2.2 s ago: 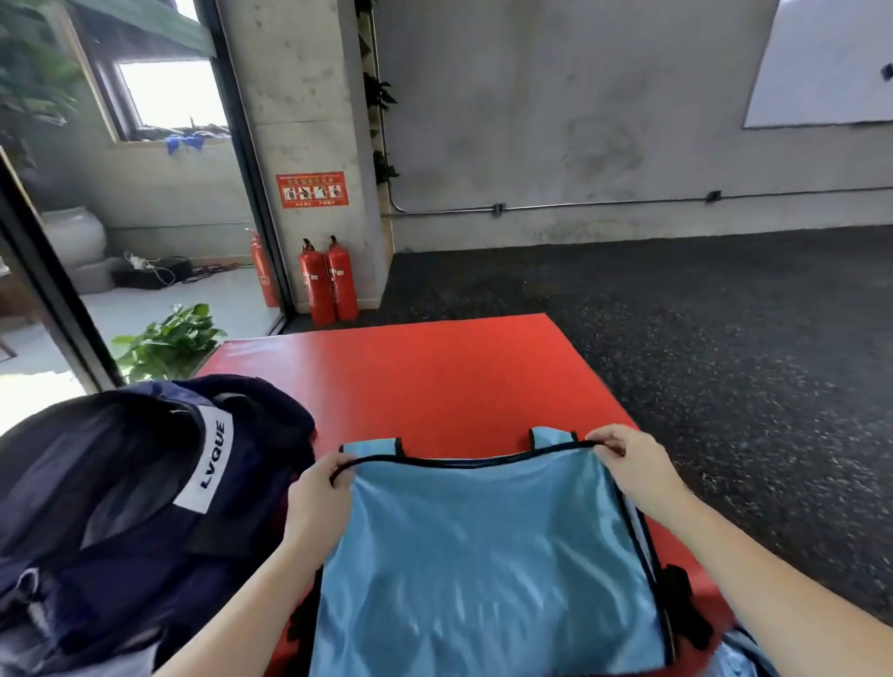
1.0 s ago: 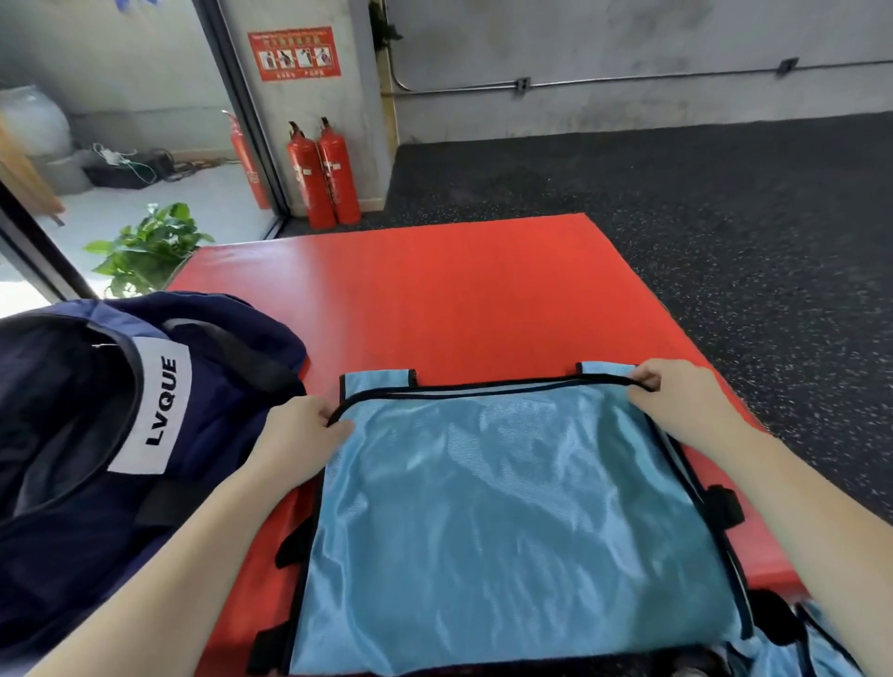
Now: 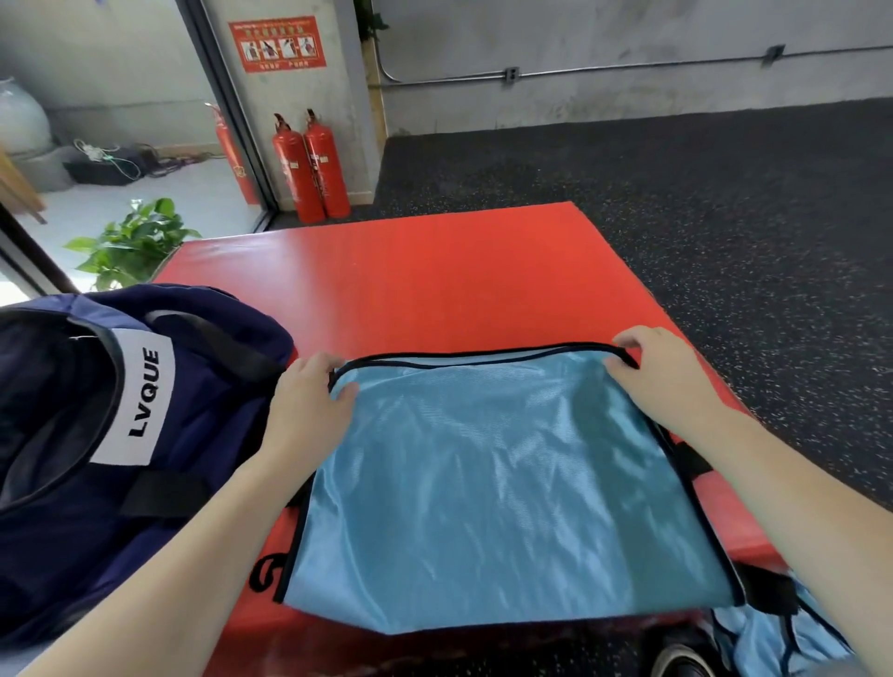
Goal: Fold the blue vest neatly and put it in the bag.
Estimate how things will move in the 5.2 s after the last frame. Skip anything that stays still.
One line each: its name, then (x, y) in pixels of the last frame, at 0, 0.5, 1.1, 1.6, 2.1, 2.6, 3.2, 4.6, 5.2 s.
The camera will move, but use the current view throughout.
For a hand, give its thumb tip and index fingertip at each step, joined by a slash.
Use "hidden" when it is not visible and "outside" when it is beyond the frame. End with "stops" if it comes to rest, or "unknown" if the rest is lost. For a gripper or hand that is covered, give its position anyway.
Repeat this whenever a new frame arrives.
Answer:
light blue vest with black trim: (500, 482) (497, 486) (497, 486) (498, 491) (515, 426) (516, 371) (532, 381) (484, 417) (472, 426)
left hand: (351, 383)/(345, 366) (414, 523)/(395, 462) (436, 664)/(408, 574) (379, 633)/(334, 573) (399, 466)/(354, 435) (407, 355)/(386, 341) (618, 524)/(598, 495) (441, 591)/(438, 538) (373, 563)/(366, 551)
right hand: (606, 359)/(611, 346) (569, 468)/(574, 415) (595, 554)/(583, 480) (611, 651)/(587, 527) (585, 570)/(581, 487) (552, 471)/(561, 433) (630, 477)/(632, 451) (649, 514)/(633, 491) (638, 535)/(642, 528)

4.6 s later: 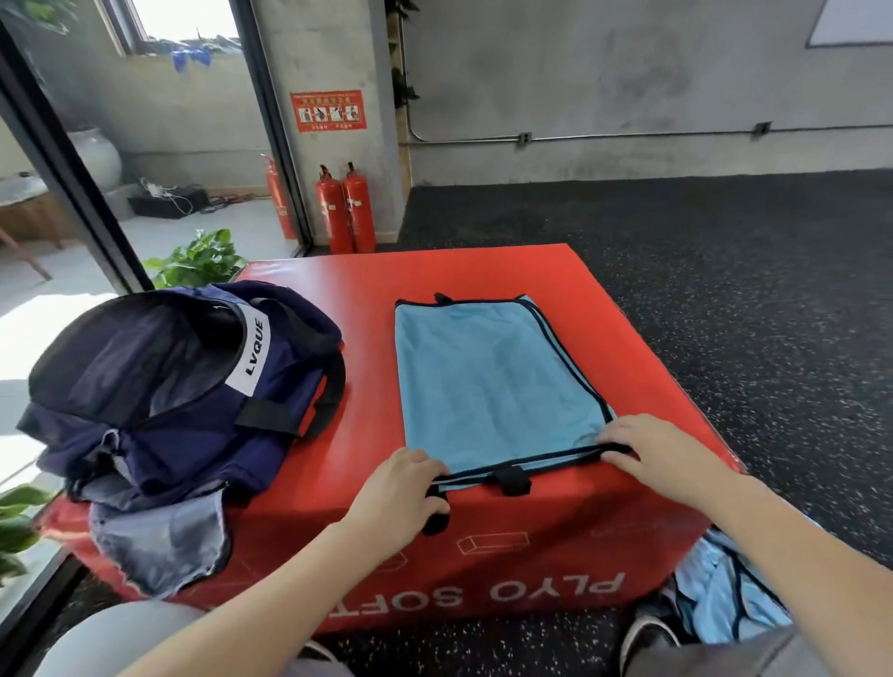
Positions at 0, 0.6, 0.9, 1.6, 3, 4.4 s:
light blue vest with black trim: (486, 387) (477, 387) (482, 414) (489, 423) (469, 415) (473, 416)
left hand: (449, 498)/(448, 465) (404, 467)/(399, 460) (390, 450)/(390, 442) (389, 372)/(392, 371) (403, 343)/(408, 342) (456, 358)/(445, 357)
right hand: (603, 457)/(594, 444) (592, 467)/(596, 462) (599, 449)/(597, 443) (561, 361)/(555, 360) (468, 365)/(463, 316) (519, 370)/(522, 366)

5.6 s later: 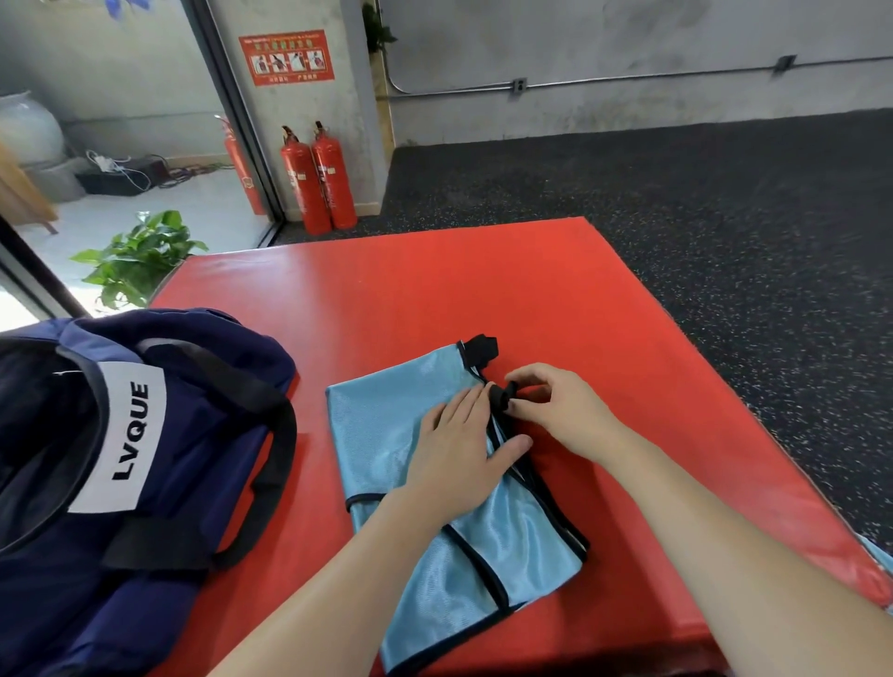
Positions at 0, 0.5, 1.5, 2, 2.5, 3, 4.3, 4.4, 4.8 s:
left hand: (523, 432)/(489, 377) (522, 433)/(490, 379) (524, 433)/(494, 393) (522, 434)/(494, 387) (523, 435)/(495, 386) (524, 435)/(495, 386) (520, 440)/(492, 379) (512, 451)/(485, 389) (488, 633)/(479, 567)
right hand: (501, 406)/(503, 384) (504, 408)/(502, 375) (504, 407)/(503, 386) (523, 392)/(517, 387) (526, 385)/(523, 390) (526, 400)/(526, 400) (530, 395)/(541, 385) (535, 392)/(543, 376) (535, 575)/(511, 562)

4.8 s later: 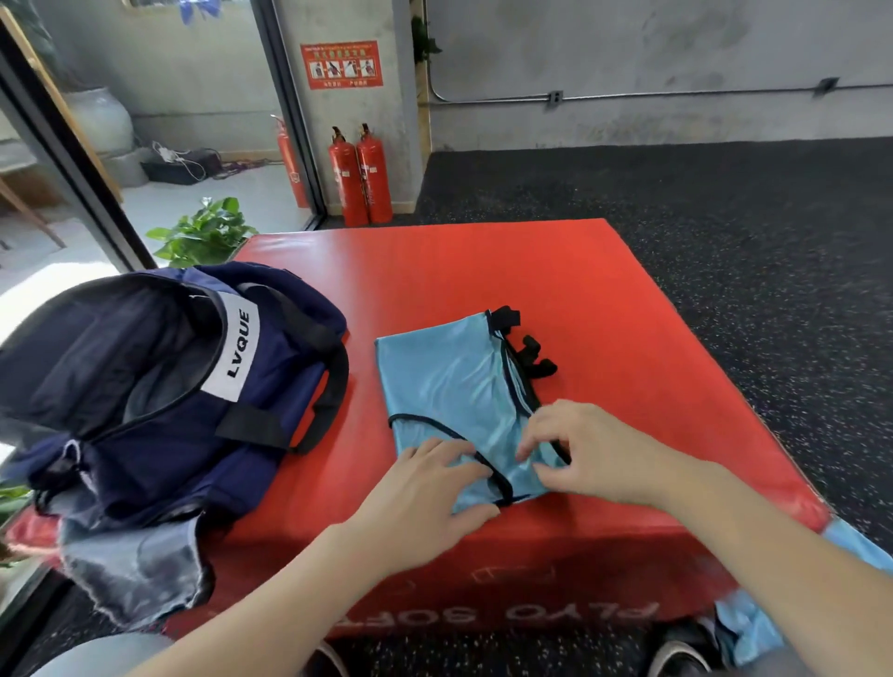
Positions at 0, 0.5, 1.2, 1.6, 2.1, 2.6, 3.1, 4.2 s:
light blue vest with black trim: (460, 405) (457, 414) (481, 414) (503, 438) (502, 422) (501, 418) (501, 416) (499, 377)
left hand: (496, 506)/(491, 471) (431, 512)/(451, 483) (445, 482)/(439, 476) (430, 426)/(416, 450) (436, 382)/(432, 397) (432, 407)/(425, 356) (441, 387)/(461, 385) (469, 444)/(464, 425)
right hand: (535, 471)/(517, 461) (556, 494)/(545, 484) (554, 477)/(558, 477) (555, 396)/(553, 396) (537, 366)/(539, 369) (535, 366)/(547, 367) (496, 432)/(545, 466) (487, 435)/(487, 436)

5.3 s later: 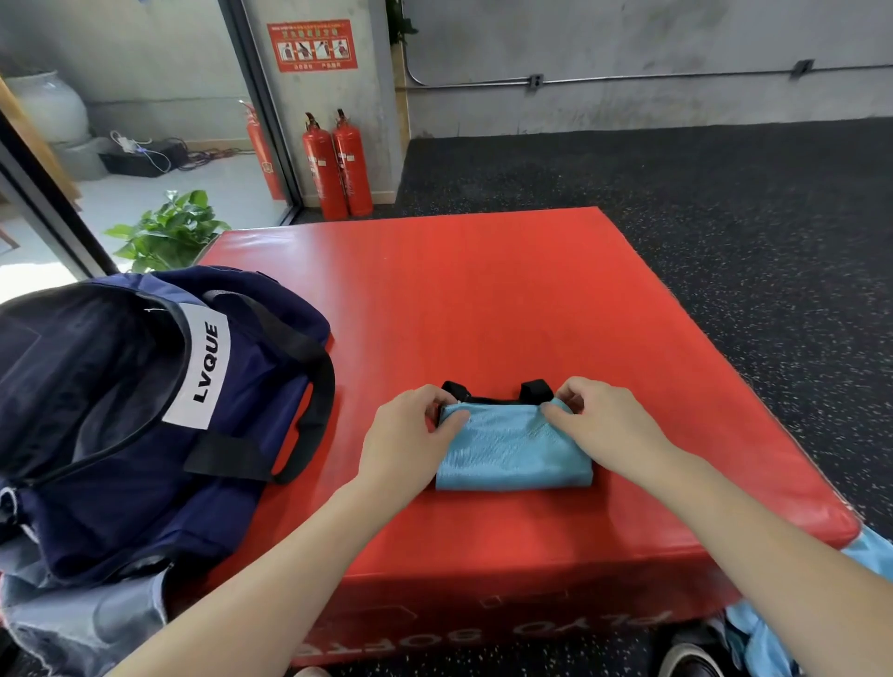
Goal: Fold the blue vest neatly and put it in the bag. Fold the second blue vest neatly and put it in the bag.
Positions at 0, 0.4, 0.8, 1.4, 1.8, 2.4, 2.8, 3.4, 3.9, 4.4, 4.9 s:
light blue vest with black trim: (513, 444) (522, 445) (519, 450) (513, 466) (492, 475) (300, 421) (30, 396) (111, 349) (147, 354) (149, 362) (149, 362)
left hand: (461, 411)/(457, 407) (497, 425)/(512, 419) (482, 436)/(472, 449) (503, 434)/(518, 409) (453, 436)/(470, 434) (251, 455)/(230, 373) outside (65, 369)/(53, 337) (127, 386)/(140, 354) (227, 382)/(258, 346) (769, 418)/(804, 390)
right hand: (543, 405)/(557, 412) (542, 401)/(560, 413) (543, 410)/(570, 404) (520, 461)/(516, 442) (502, 462)/(501, 436) (364, 400)/(406, 385) (128, 376)/(91, 384) (134, 362)/(123, 346) (128, 390)/(146, 363) (280, 392)/(272, 380) (846, 501)/(848, 485)

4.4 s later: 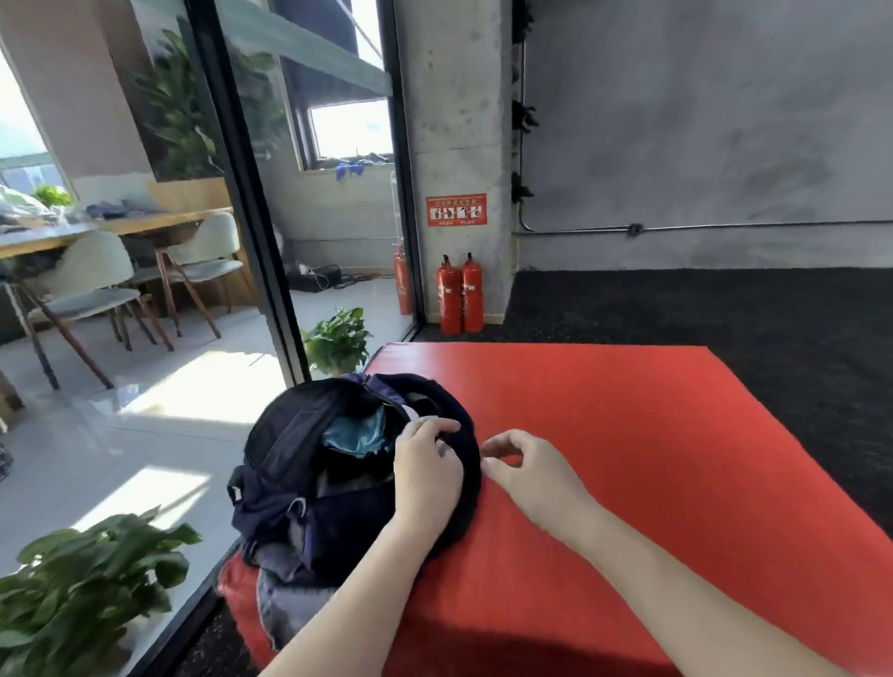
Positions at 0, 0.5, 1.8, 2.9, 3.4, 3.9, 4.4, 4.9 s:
light blue vest with black trim: outside outside outside outside (781, 301) (598, 502) (603, 484) (612, 468)
left hand: (436, 452)/(457, 431) (876, 542)/outside outside outside outside (590, 520)/(594, 502) (611, 522)/(592, 492) (606, 494)/(590, 478)
right hand: (484, 461)/(478, 453) outside outside outside outside (705, 530)/(694, 496) (635, 510)/(639, 480) (635, 462)/(630, 460)

